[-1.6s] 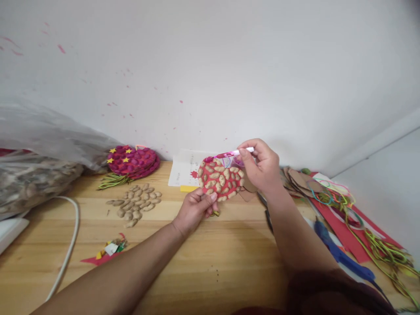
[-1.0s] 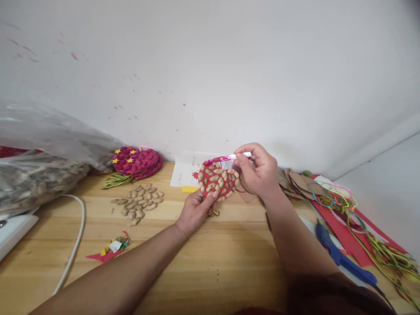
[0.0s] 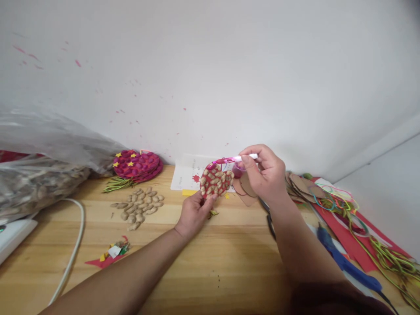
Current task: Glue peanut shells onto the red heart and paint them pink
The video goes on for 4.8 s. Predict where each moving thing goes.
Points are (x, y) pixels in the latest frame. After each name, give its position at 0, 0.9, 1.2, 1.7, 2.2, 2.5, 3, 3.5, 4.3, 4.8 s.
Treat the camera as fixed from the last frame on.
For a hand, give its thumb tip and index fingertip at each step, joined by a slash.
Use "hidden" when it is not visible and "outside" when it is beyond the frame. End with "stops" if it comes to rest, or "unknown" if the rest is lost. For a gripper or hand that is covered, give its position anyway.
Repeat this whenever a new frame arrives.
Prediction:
left hand: (215, 195)/(212, 205) (214, 194)/(213, 199) (213, 194)/(213, 197) (214, 194)/(214, 193) (214, 194)/(214, 196) (214, 193)/(215, 195) (214, 194)/(214, 199) (214, 194)/(214, 196) (214, 194)/(215, 194) (214, 194)/(213, 197)

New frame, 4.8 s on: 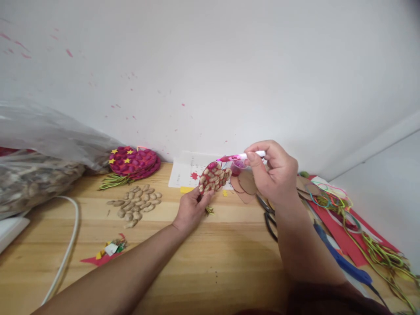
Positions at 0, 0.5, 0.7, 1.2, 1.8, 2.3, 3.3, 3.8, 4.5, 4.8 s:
white paintbrush with pink stains: (241, 157) (238, 157) (238, 156) (238, 155) (239, 156) (238, 155) (252, 147) (248, 158) stops
left hand: (212, 191)/(211, 195) (213, 192)/(209, 202) stops
right hand: (248, 154)/(246, 155) (248, 151)/(245, 153) (247, 151)/(245, 153) (248, 150)/(246, 152) (248, 151)/(245, 153) (247, 151)/(245, 153) (259, 142)/(257, 144) (247, 157)/(246, 158) stops

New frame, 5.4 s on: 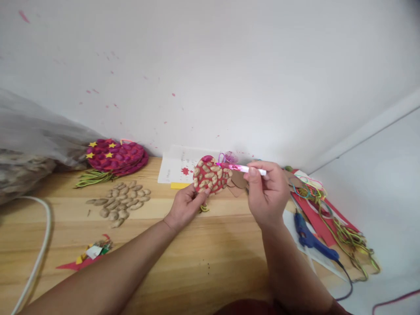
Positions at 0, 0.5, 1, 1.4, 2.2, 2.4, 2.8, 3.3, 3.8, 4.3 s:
red heart with peanut shells: (211, 175) (216, 180) (216, 181) (217, 182) (217, 182) (217, 183) (217, 184) stops
left hand: (209, 190)/(204, 198) (213, 196)/(206, 205) (214, 196)/(207, 205) (215, 196)/(207, 206) (216, 197)/(214, 201) (216, 197)/(215, 201) (217, 198)/(216, 202) (216, 199)/(208, 209) (215, 196)/(205, 206) (212, 195)/(203, 207)
right hand: (251, 170)/(248, 167) (251, 176)/(250, 171) (248, 179)/(246, 174) (246, 179)/(244, 175) (241, 181)/(239, 176) (240, 180)/(238, 176) (242, 179)/(241, 174) (244, 179)/(243, 175) (248, 178)/(246, 175) (249, 173)/(248, 170)

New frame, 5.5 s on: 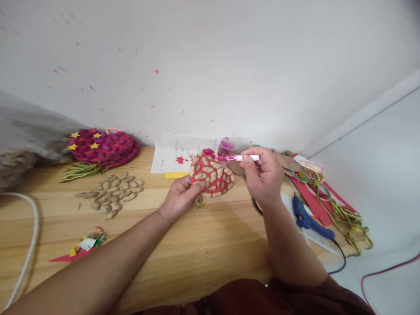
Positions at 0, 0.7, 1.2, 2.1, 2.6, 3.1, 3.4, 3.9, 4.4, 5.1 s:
white paintbrush with pink stains: (237, 158) (235, 160) (232, 162) (229, 164) (231, 163) (232, 162) (232, 161) (235, 159) (236, 160) (241, 156)
right hand: (245, 157)/(242, 156) (241, 160)/(239, 158) (236, 164)/(233, 162) (232, 166)/(229, 165) (237, 163)/(233, 162) (238, 162)/(235, 161) (238, 162)/(235, 161) (241, 160)/(239, 158) (243, 159)/(240, 157) (247, 156)/(244, 154)

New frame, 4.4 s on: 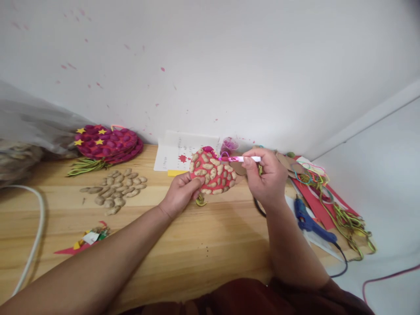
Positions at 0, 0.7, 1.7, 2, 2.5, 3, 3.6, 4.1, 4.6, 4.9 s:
white paintbrush with pink stains: (240, 159) (244, 156) (247, 156) (248, 156) (248, 155) (247, 157) (246, 156) (244, 156) (244, 157) (241, 158)
right hand: (246, 159)/(244, 157) (251, 156)/(248, 154) (254, 155)/(250, 154) (255, 154)/(251, 154) (255, 154)/(252, 153) (254, 156)/(251, 155) (253, 156)/(250, 154) (252, 156)/(249, 155) (250, 159)/(246, 158) (246, 160)/(243, 159)

